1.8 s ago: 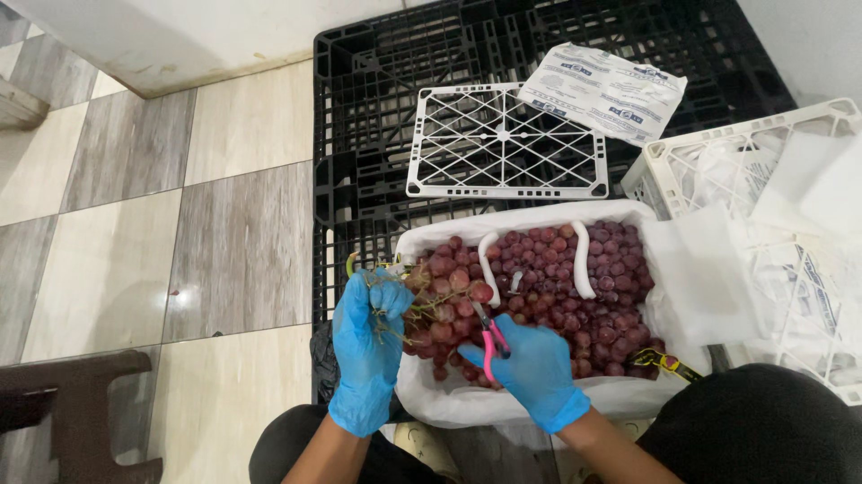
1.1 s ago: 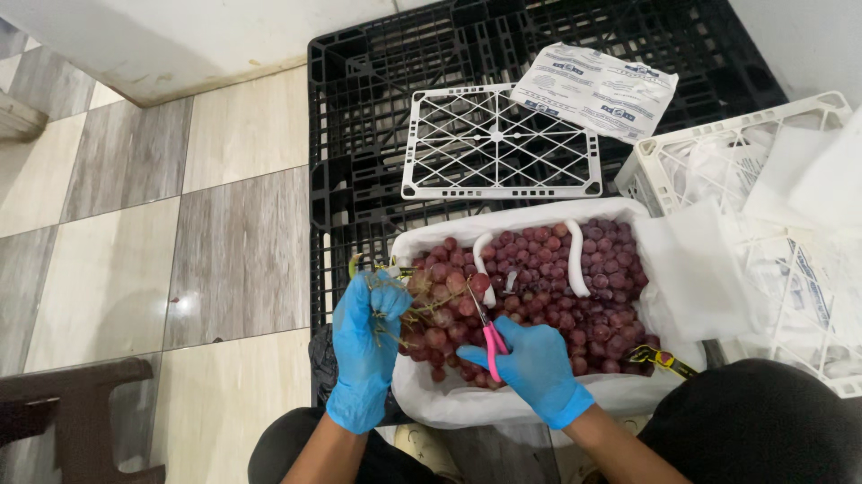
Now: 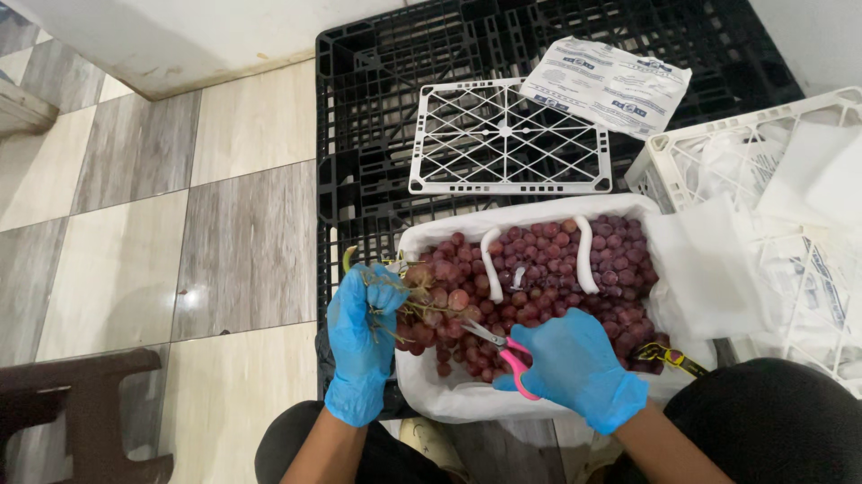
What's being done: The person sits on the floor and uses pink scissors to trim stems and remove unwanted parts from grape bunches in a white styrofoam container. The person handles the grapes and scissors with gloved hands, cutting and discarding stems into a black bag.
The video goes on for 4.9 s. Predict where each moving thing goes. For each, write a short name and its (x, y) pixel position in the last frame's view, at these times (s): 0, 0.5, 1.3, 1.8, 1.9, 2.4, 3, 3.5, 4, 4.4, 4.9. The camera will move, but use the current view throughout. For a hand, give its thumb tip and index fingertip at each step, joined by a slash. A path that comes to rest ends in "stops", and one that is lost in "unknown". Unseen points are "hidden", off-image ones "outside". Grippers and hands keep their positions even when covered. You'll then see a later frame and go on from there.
pink-handled scissors: (508, 350) (497, 351) (486, 348) (496, 338) (491, 338) (477, 345) (504, 339) (496, 334) (481, 348) (485, 329) (484, 330)
bunch of red grapes: (427, 302) (428, 305) (430, 292) (425, 282) (424, 283) (429, 292) (434, 293) (428, 297) (434, 302) (435, 299) (445, 306)
left hand: (352, 274)/(365, 301) (360, 265)/(371, 293) (356, 250)/(377, 278) (340, 249)/(364, 274) (340, 251)/(363, 277) (356, 260)/(378, 287) (371, 257)/(389, 282) (352, 262)/(368, 291) (353, 264)/(368, 296) (364, 262)/(378, 295) (392, 271)/(400, 299)
right hand: (500, 380)/(524, 348) (499, 395)/(510, 349) (481, 373)/(504, 349) (484, 372)/(516, 349) (479, 369)/(506, 340) (466, 375)/(503, 348) (495, 372)/(525, 344) (487, 367)/(511, 361) (472, 378)/(496, 383) (473, 364)/(506, 331) (473, 356)/(510, 332)

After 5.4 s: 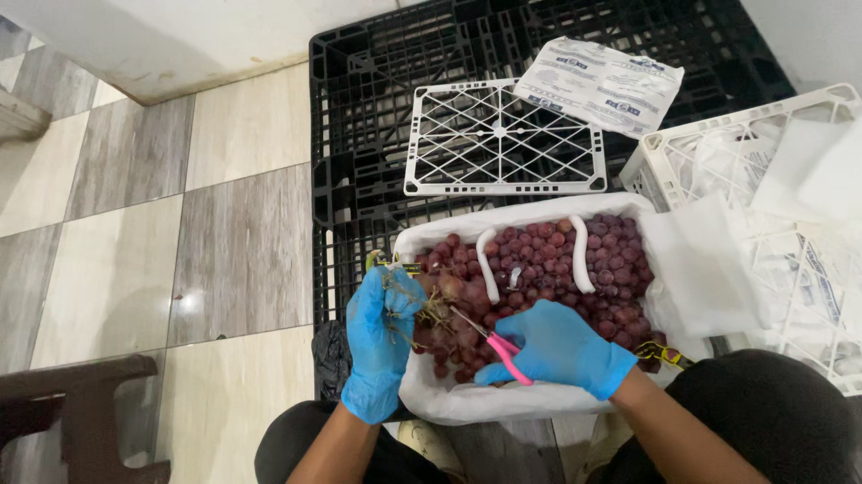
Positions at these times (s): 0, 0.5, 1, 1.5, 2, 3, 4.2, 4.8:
pink-handled scissors: (493, 342) (482, 330) (495, 337) (499, 336) (477, 353) (477, 363) (473, 377) (463, 360)
bunch of red grapes: (436, 309) (443, 316) (436, 311) (437, 319) (431, 330) (423, 336) (424, 343) (440, 340)
left hand: (371, 274)/(385, 296) (385, 279)/(399, 301) (361, 275)/(382, 305) (368, 282)/(387, 309) (360, 297)/(372, 326) (362, 339)/(352, 351) (377, 346)/(364, 356) (420, 342)/(400, 352)
right hand: (486, 381)/(513, 353) (468, 358)/(498, 361) (483, 372)/(512, 367) (485, 370)/(515, 365) (461, 383)/(495, 385) (469, 398)/(499, 392) (469, 422)/(489, 406) (446, 395)/(483, 368)

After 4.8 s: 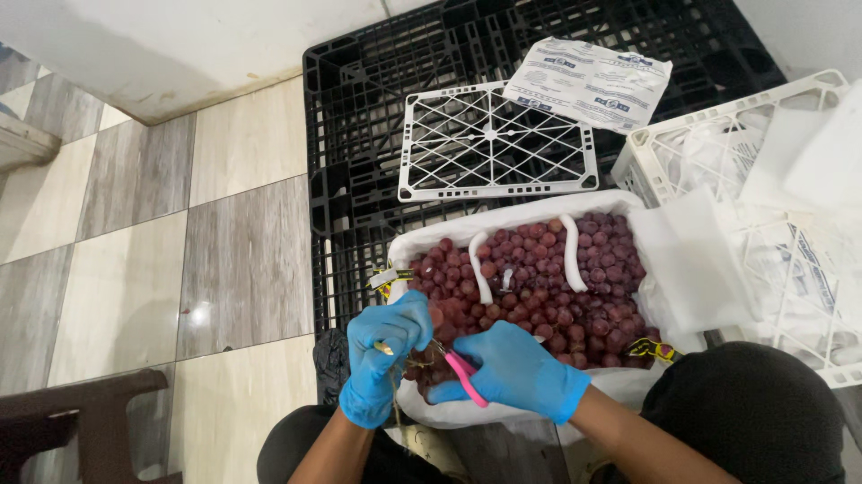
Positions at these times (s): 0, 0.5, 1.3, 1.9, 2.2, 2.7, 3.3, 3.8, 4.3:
pink-handled scissors: (455, 363) (463, 332) (475, 345) (482, 356) (480, 351) (482, 364) (476, 371) (479, 363) (495, 361)
bunch of red grapes: (426, 344) (445, 312) (452, 323) (453, 327) (453, 329) (452, 335) (458, 333) (457, 327) (457, 343)
left hand: (404, 347)/(389, 358) (416, 315)/(421, 317) (445, 342)/(443, 341) (443, 346)/(444, 346) (445, 348)/(445, 348) (443, 344)/(443, 341) (446, 341)/(450, 340) (455, 340)/(456, 340) (432, 328)/(438, 330)
right hand: (439, 398)/(477, 370) (447, 353)/(482, 345) (459, 365)/(491, 363) (469, 374)/(489, 387) (464, 370)/(493, 377) (473, 373)/(484, 401) (464, 380)/(468, 397) (462, 380)/(487, 379) (485, 365)/(490, 394)

